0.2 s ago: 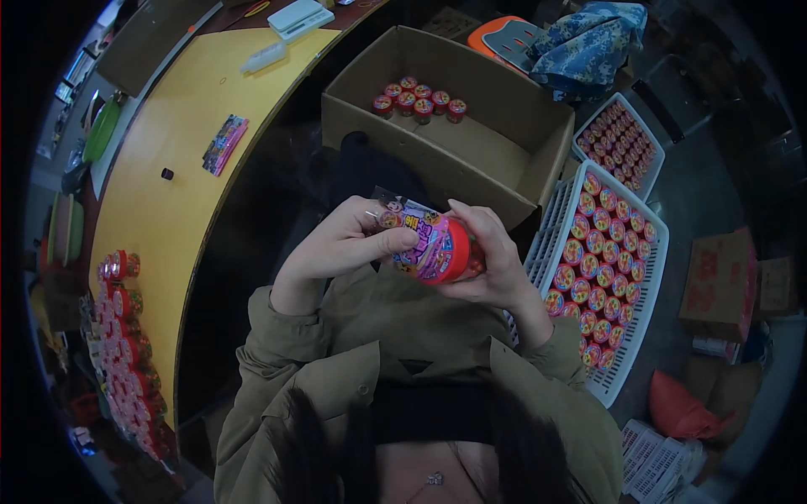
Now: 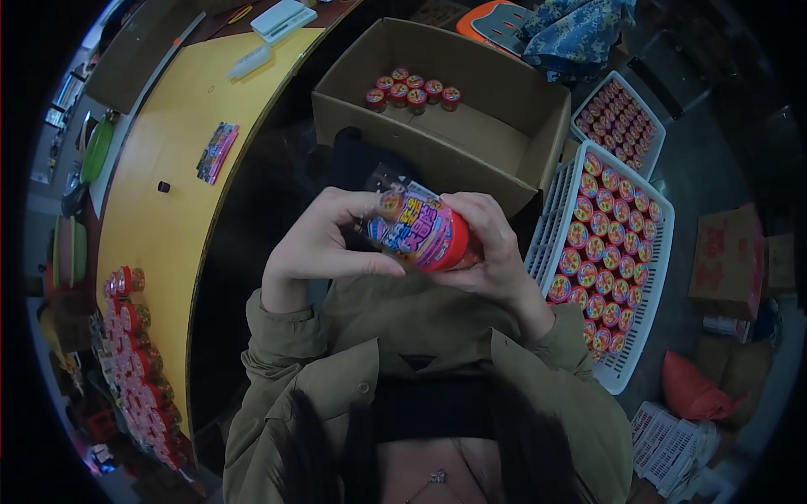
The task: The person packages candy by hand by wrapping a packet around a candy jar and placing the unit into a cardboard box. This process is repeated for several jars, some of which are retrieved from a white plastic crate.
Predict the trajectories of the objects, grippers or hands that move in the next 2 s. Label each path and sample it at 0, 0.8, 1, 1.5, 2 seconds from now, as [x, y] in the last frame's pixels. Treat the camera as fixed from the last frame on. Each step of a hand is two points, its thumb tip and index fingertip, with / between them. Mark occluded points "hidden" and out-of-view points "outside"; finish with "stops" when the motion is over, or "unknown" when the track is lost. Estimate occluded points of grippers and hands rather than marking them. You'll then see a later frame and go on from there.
candy jar with red lid: [454, 242] [454, 268] [459, 250] [472, 239] [611, 304]
colorful printed plastic sleeve: [410, 226] [429, 233] [439, 228] [462, 242] [607, 303]
left hand: [403, 264]/[410, 224] [430, 287]/[456, 194] [451, 283]/[454, 199] [466, 268]/[467, 212] [285, 141]/[271, 122]
right hand: [432, 268]/[447, 199] [464, 300]/[461, 205] [455, 289]/[478, 203] [508, 244]/[474, 221] [620, 314]/[613, 290]

